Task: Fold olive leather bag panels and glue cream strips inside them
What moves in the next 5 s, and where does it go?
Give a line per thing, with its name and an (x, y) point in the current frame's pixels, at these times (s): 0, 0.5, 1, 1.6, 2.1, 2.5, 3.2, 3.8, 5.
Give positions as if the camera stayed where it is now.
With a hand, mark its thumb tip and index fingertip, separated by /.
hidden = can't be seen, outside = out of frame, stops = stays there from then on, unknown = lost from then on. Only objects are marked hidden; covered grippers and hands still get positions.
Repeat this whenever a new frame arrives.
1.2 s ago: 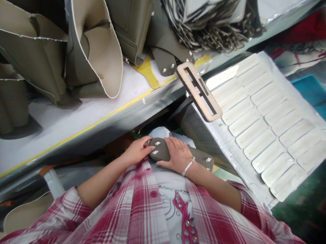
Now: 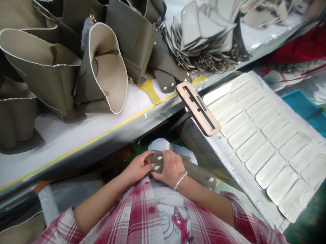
stack of olive leather panels with metal studs: (183, 171) (181, 174) (180, 174) (177, 165) (179, 187) (178, 189) (182, 183) (174, 170) (168, 167)
left hand: (155, 165)/(157, 155) (156, 166)/(156, 155) (157, 178)/(148, 189) (164, 141)/(160, 134) (172, 146)/(160, 148) (175, 150)/(165, 154) (181, 176)/(171, 174) (171, 158)/(164, 162) (166, 147)/(162, 154)
right hand: (153, 169)/(161, 154) (165, 158)/(165, 157) (162, 160)/(163, 159) (171, 129)/(172, 134) (187, 137)/(181, 144) (188, 142)/(184, 150) (195, 142)/(188, 149) (198, 151)/(190, 164) (173, 156)/(163, 155)

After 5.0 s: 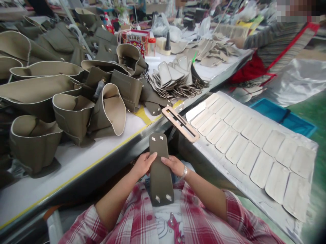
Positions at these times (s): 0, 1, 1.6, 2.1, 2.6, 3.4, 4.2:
stack of olive leather panels with metal studs: (161, 169) (160, 168) (159, 168) (157, 171) (159, 176) (156, 173) (155, 175)
left hand: (157, 154)/(156, 161) (158, 170)/(157, 177) (159, 178)/(158, 181) (148, 146)/(144, 136) (154, 146)/(153, 141) (151, 152)/(153, 155) (153, 144)/(156, 144)
right hand: (162, 158)/(157, 161) (163, 151)/(162, 160) (162, 169)/(162, 175) (160, 181)/(157, 180) (157, 154)/(165, 156) (156, 152)/(156, 156) (153, 152)/(157, 155)

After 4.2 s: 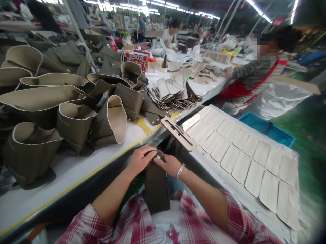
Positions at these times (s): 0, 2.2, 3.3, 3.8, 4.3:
stack of olive leather panels with metal studs: (157, 183) outside hidden hidden hidden
left hand: (155, 152)/(157, 152) outside outside unknown

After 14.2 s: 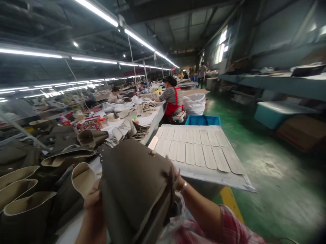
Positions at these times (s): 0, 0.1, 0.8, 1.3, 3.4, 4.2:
olive handbag with plastic-wrapped handle: (138, 190) (144, 193) (147, 194) (145, 190) (144, 178) (171, 195)
left hand: (98, 189)/(100, 189) (106, 187)/(109, 184) (121, 173)/(125, 171) (118, 168)/(123, 166) (152, 176)/(164, 165) (147, 235)/(155, 224)
right hand: (166, 156)/(152, 167) (165, 158)/(156, 165) (171, 163)/(163, 174) (167, 178)/(167, 173) (166, 170)/(165, 187) (172, 150)/(165, 160)

